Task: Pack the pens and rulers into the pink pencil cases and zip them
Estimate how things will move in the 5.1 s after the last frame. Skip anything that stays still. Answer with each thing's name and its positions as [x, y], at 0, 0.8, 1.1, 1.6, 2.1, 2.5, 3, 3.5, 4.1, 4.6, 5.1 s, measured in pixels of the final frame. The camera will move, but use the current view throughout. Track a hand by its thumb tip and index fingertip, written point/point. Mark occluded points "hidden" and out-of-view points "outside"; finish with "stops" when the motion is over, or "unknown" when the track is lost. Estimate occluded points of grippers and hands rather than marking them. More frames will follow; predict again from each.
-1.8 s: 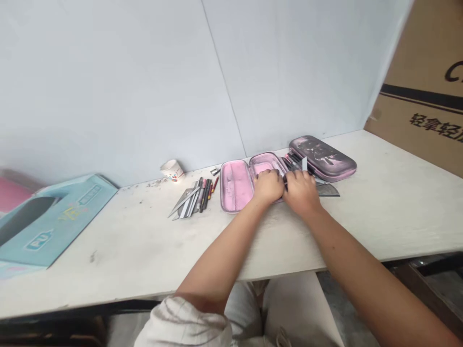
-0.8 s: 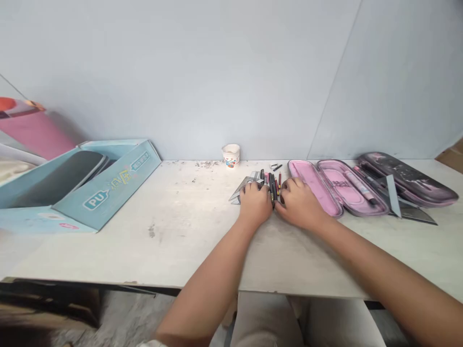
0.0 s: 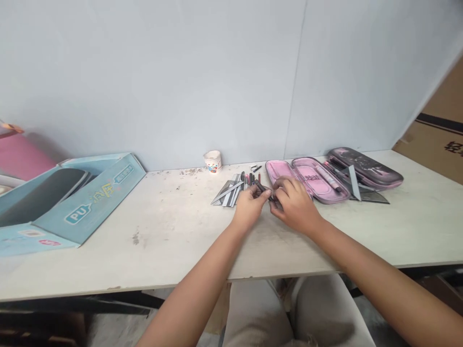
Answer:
pale pink mechanical pencil: hidden hidden hidden hidden [274, 181] [279, 180] [257, 182] [268, 180] [273, 181] [274, 163] hidden
black pen: [263, 190] [330, 178] [329, 179] [327, 181] stops
left hand: [271, 191]/[270, 192] [321, 173]/[313, 168] [272, 175]/[266, 173] [248, 189]/[241, 188] [269, 185]/[272, 197] [274, 185]/[281, 195] [250, 172]/[249, 172] [258, 178]/[254, 180] [262, 182]/[259, 188] [232, 168]/[240, 184] [229, 171]/[234, 177]
right hand: [274, 202]/[272, 198] [332, 179]/[332, 181] [333, 182]/[333, 182] [300, 184]/[300, 182] [279, 171]/[275, 163] [286, 170]/[286, 169] [271, 191]/[272, 202] [281, 178]/[281, 182] [284, 177]/[283, 180] [281, 159]/[280, 159] [246, 180]/[250, 179]

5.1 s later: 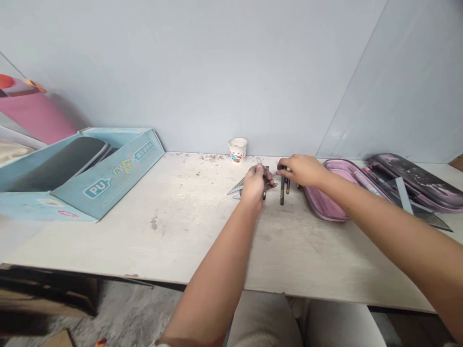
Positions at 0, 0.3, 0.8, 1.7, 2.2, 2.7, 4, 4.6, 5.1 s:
pale pink mechanical pencil: hidden hidden hidden hidden hidden [316, 169] [321, 188] stops
black pencil lead tube: [285, 159] [284, 156] [283, 151] [296, 177] [248, 155] [285, 161] hidden hidden hidden
left hand: [261, 162]/[265, 170] [265, 164]/[267, 170] [277, 170]/[275, 170] [300, 187]/[300, 177] [258, 164]/[255, 159] [285, 175]/[286, 168] [306, 196]/[307, 194] [308, 192]/[306, 186] [309, 192]/[307, 188]
right hand: [277, 175]/[279, 174] [279, 161]/[278, 165] [280, 155]/[279, 154] [301, 179]/[297, 165] [275, 189]/[273, 181] [331, 165]/[324, 166] [339, 185]/[333, 187] [341, 183]/[334, 183] [340, 184]/[332, 187]

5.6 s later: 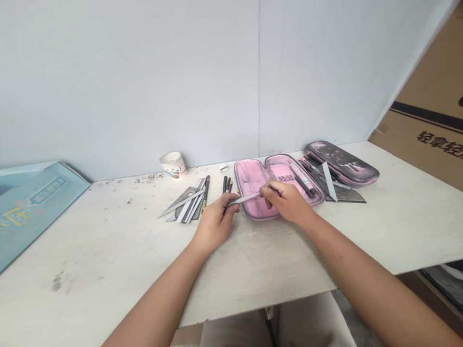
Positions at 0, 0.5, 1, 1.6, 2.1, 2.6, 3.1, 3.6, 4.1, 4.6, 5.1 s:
pale pink mechanical pencil: [246, 199] [247, 198] [223, 191] [246, 188] [248, 204] [291, 165] [294, 178] [297, 189] stops
left hand: [237, 207]/[240, 202] [236, 205]/[239, 200] [234, 198]/[238, 199] [243, 209]/[240, 215] [255, 210]/[255, 223] [291, 179]/[296, 177] [288, 197]/[289, 188] [219, 205]/[223, 198] [211, 208]/[215, 201] [223, 196]/[228, 197] [287, 193]/[288, 186]
right hand: [261, 193]/[259, 196] [260, 195]/[258, 195] [252, 203]/[253, 202] [252, 159]/[266, 156] [250, 186]/[240, 196] [294, 168]/[290, 170] [294, 180]/[298, 179] [237, 186]/[240, 183] [220, 190]/[226, 186] [226, 206]/[228, 201] [291, 184]/[295, 182]

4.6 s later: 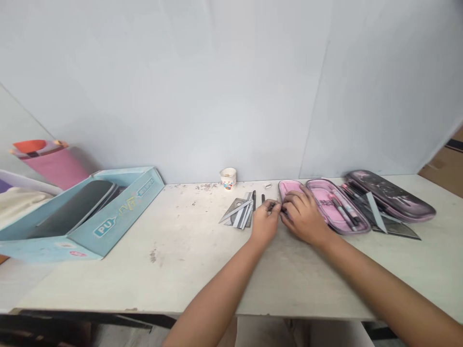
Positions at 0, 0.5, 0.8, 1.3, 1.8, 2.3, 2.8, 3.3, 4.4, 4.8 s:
silver pencil sharpener: [268, 186] [268, 186] [268, 186] [268, 186] [268, 186] [268, 186] [266, 184] [282, 181] [287, 211] [292, 216]
short red pencil: hidden hidden hidden hidden hidden [273, 209] [305, 200] [311, 193] [300, 210] [305, 216]
black pen: [263, 200] [263, 200] [263, 200] [263, 200] [257, 205] [259, 207] stops
left hand: [279, 205]/[282, 207] [336, 211]/[336, 205] [310, 202]/[311, 200] [283, 218]/[286, 208] [277, 220]/[275, 212] [268, 202]/[267, 201] [267, 183]/[266, 183] [291, 180]/[283, 181] [296, 211]/[297, 206] [302, 216]/[303, 213]
right hand: [283, 214]/[283, 209] [338, 204]/[341, 202] [337, 203]/[340, 203] [291, 223]/[287, 216] [281, 209]/[281, 206] [278, 213]/[279, 211] [315, 203]/[311, 201] [319, 197]/[316, 198] [310, 212]/[303, 213] [306, 213]/[313, 228]

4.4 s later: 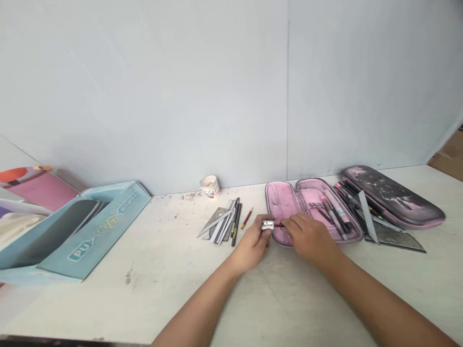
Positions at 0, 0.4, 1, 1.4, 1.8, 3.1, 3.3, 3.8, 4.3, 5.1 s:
silver pencil sharpener: [268, 225] [272, 231] [270, 226] [268, 225] [262, 225] [252, 220] [258, 222] [253, 220] [258, 222] [154, 223]
short red pencil: [279, 225] [281, 233] [281, 230] [278, 227] [273, 224] [265, 219] [271, 223] [282, 221] [314, 206] [323, 220]
left hand: [271, 229]/[274, 220] [275, 236]/[280, 230] [275, 229]/[275, 229] [272, 229]/[272, 230] [267, 230]/[266, 228] [257, 222]/[258, 220] [261, 224]/[261, 222] [258, 222]/[259, 218] [264, 224]/[265, 222] [159, 221]/[161, 222]
right hand: [289, 227]/[283, 227] [282, 231]/[291, 248] [288, 236]/[286, 240] [278, 227]/[285, 241] [271, 224]/[280, 240] [272, 225]/[271, 226] [276, 224]/[278, 233] [279, 225]/[274, 210] [312, 208]/[316, 205] [207, 197]/[211, 190]

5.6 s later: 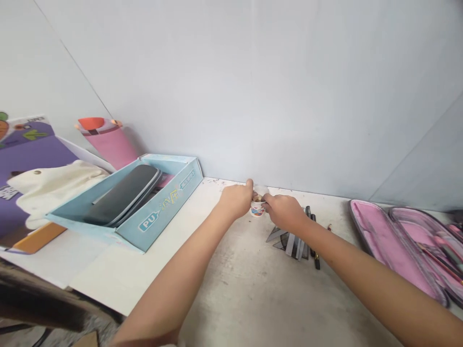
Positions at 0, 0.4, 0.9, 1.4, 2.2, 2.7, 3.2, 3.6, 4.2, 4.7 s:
small paper cup: [258, 202] [262, 198] [270, 183] stops
silver pencil sharpener: [247, 194] [251, 187] [332, 188] [429, 204] [417, 211] stops
short red pencil: [327, 230] [327, 230] [327, 230] [327, 230] [327, 230] [329, 222] [433, 235] [436, 239] [440, 244] [440, 244]
left hand: [255, 191]/[251, 187] [258, 192]/[259, 189] [338, 193]/[333, 187] [423, 204]/[421, 199] [334, 218]/[330, 215] [325, 229]/[322, 231] [436, 234]/[435, 240] outside/[451, 252] [397, 248]/[391, 242] [309, 235]/[310, 229]
right hand: [266, 205]/[266, 204] [270, 200]/[270, 198] [339, 197]/[334, 187] [439, 208]/[429, 200] [362, 220]/[356, 217] [331, 230]/[332, 224] [458, 251]/[446, 241] outside outside [327, 237]/[327, 230]

